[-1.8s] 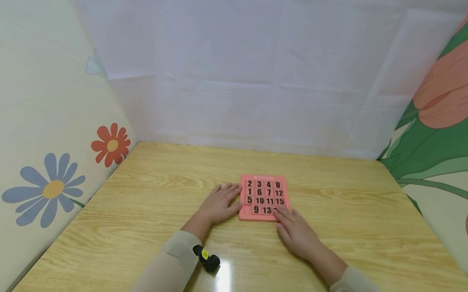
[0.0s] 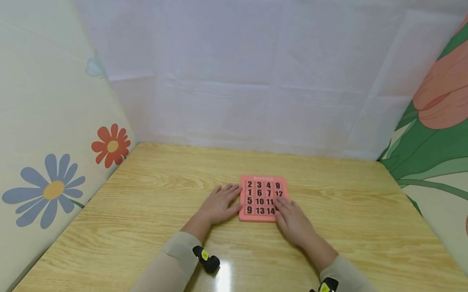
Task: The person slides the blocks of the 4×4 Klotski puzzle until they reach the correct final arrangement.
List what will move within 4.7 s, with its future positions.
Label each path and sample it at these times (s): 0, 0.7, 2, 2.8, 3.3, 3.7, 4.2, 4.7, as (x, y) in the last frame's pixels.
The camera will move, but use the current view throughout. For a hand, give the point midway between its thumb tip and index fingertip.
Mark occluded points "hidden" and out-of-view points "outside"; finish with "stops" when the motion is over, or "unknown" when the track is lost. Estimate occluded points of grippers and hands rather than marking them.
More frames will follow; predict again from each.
right hand: (259, 205) (260, 190) (261, 196) (259, 197) (244, 193) (235, 189) (231, 189) (235, 189)

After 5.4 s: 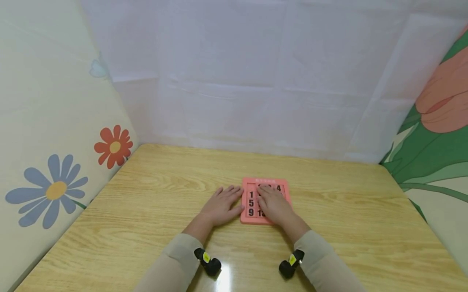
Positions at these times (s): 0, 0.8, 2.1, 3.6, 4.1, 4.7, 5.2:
right hand: (241, 191) (239, 195) (234, 194) (236, 208) (236, 208) (235, 201) unknown

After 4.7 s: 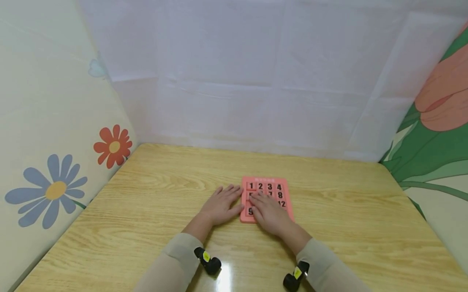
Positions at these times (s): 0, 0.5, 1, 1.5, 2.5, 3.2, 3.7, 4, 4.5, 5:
pink number 9 tile: (251, 212) (251, 212) (251, 212) (251, 212) (251, 205) stops

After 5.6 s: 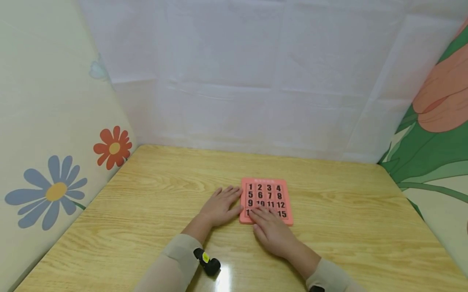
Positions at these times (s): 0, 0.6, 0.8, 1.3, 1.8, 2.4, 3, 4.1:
pink number 14 tile: hidden (271, 213) (270, 214) (265, 214) (260, 213) stops
pink number 15 tile: (282, 214) (282, 214) (282, 214) (282, 214) (282, 214) (282, 214) (280, 213) (271, 214)
right hand: (236, 218) (257, 218) (257, 219) (251, 220) (247, 219) (251, 219) (263, 219) (253, 220)

